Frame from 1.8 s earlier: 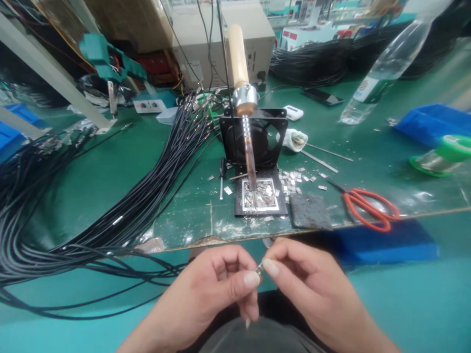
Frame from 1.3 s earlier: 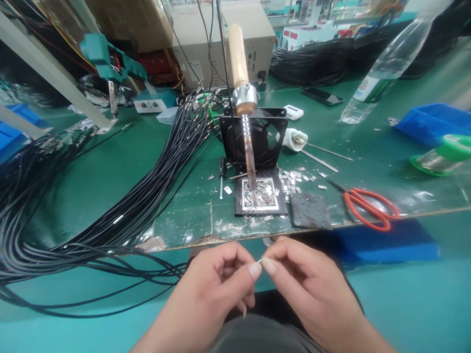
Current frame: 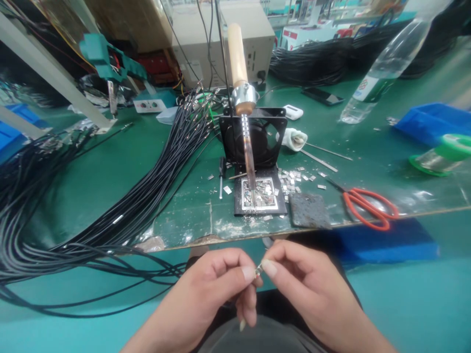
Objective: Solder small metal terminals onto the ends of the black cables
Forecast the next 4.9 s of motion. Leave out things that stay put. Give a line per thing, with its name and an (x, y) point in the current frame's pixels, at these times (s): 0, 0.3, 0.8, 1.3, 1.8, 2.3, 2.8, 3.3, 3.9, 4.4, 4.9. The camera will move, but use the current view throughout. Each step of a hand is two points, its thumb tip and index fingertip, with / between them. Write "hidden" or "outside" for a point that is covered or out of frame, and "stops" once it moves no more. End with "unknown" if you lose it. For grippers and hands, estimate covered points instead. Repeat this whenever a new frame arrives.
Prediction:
black cable end with metal terminal: (259, 271) (258, 272) (258, 278) (259, 281) (257, 269) (262, 275) (263, 277) (263, 274) (262, 278) (261, 271) (261, 271)
short thin solder wire: hidden hidden hidden hidden hidden hidden hidden (287, 250) (275, 263) (273, 265) (277, 260)
left hand: (262, 267)/(257, 290) (259, 264)/(257, 290) (263, 276)/(252, 296) (260, 276)/(257, 298) (250, 264)/(251, 290) (254, 270)/(255, 300) (261, 276)/(261, 297) (262, 273)/(260, 296) (261, 276)/(260, 306) (259, 273)/(261, 299) (263, 275)/(266, 287)
right hand: (261, 263)/(264, 281) (259, 264)/(261, 281) (261, 272)/(262, 290) (257, 274)/(263, 290) (261, 261)/(264, 282) (267, 264)/(270, 288) (268, 268)/(270, 290) (278, 270)/(274, 276) (276, 286)/(262, 284) (270, 282)/(260, 284) (271, 281)/(263, 276)

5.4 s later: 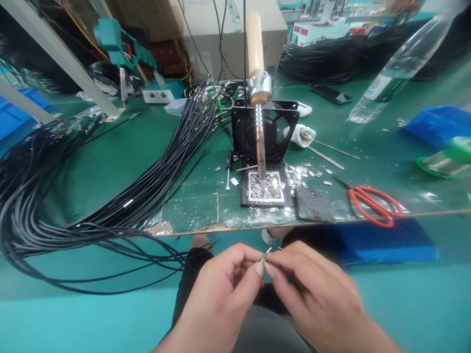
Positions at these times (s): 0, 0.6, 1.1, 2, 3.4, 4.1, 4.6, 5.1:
left hand: (268, 262)/(273, 270) (270, 261)/(273, 271) (267, 264)/(270, 268) (268, 261)/(265, 273) (262, 261)/(270, 270) (261, 276)/(271, 260) (264, 266)/(274, 274) (266, 266)/(274, 275)
right hand: (274, 264)/(266, 266) (273, 264)/(267, 269) (276, 262)/(273, 270) (272, 274)/(263, 277) (275, 266)/(270, 280) (271, 264)/(267, 277) (271, 264)/(268, 278) (271, 266)/(270, 281)

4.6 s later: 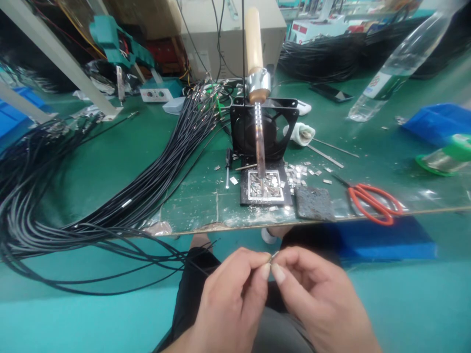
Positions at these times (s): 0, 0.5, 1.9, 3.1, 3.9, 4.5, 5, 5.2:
black cable end with metal terminal: (272, 258) (272, 258) (269, 243) (266, 198) stops
left hand: (264, 266)/(274, 274) (266, 266)/(274, 274) (271, 238)/(262, 259) (262, 199)/(255, 218) stops
right hand: (271, 263)/(268, 277) (271, 265)/(270, 281) (271, 236)/(272, 254) (268, 192)/(270, 210) (268, 194)/(270, 211) (268, 194)/(271, 211) (268, 194)/(270, 211) (271, 197)/(270, 216)

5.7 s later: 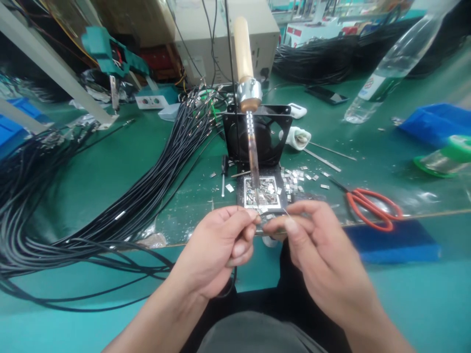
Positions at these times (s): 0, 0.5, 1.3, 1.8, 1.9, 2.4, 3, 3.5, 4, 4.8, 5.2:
right hand: (285, 220)/(285, 213) (271, 209)/(270, 212) (267, 207)/(263, 209) (268, 207)/(263, 210) (267, 208)/(264, 210) (268, 205)/(266, 203) stops

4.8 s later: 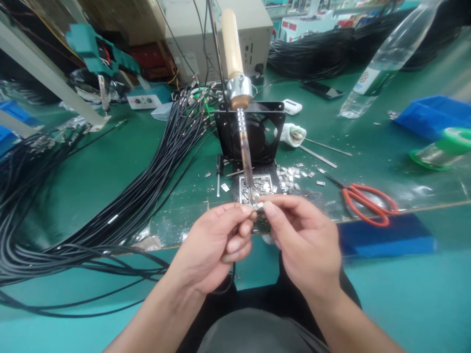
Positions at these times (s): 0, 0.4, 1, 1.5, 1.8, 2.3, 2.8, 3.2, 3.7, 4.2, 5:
black cable end with metal terminal: (257, 207) (257, 207) (253, 228) (266, 255) (265, 254) (249, 240) (253, 253) (250, 249) (250, 252) (261, 275) (258, 280)
dark gray square pad: (309, 199) (309, 199) (309, 199) (309, 207) (307, 208) (260, 228) (257, 230) (255, 227) (303, 206) (306, 212) (306, 212)
short thin solder wire: hidden hidden (401, 194) hidden hidden hidden hidden hidden hidden (286, 289) hidden
left hand: (258, 209)/(248, 229) (255, 209)/(246, 227) (251, 224)/(245, 247) (264, 250)/(259, 269) (260, 250)/(260, 263) (244, 235)/(247, 255) (250, 256)/(254, 284) (245, 254)/(252, 279) (245, 248)/(243, 271) (260, 267)/(250, 286) (258, 283)/(248, 295)
right hand: (265, 204)/(262, 201) (266, 205)/(263, 201) (381, 184)/(390, 185) (315, 208)/(319, 191) (313, 208)/(318, 204) (272, 220)/(271, 219) (272, 223)/(266, 221) (270, 225)/(264, 224) (310, 204)/(316, 198) (285, 278)/(261, 275) (304, 313)/(274, 291)

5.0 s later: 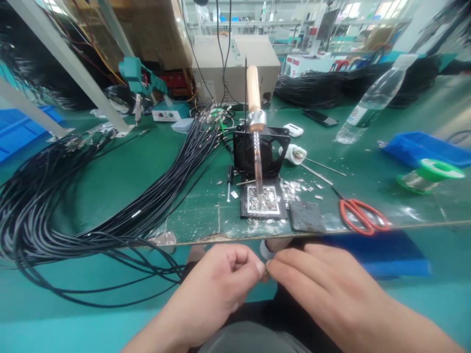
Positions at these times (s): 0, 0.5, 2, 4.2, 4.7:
black cable end with metal terminal: (266, 269) (267, 268) (267, 259) (267, 247) (265, 241)
left hand: (265, 274)/(256, 284) (269, 268)/(257, 281) (264, 255)/(260, 271) (261, 243)/(257, 256) (257, 238)/(255, 253)
right hand: (305, 281)/(279, 281) (307, 287)/(273, 278) (271, 256)/(272, 277) unknown

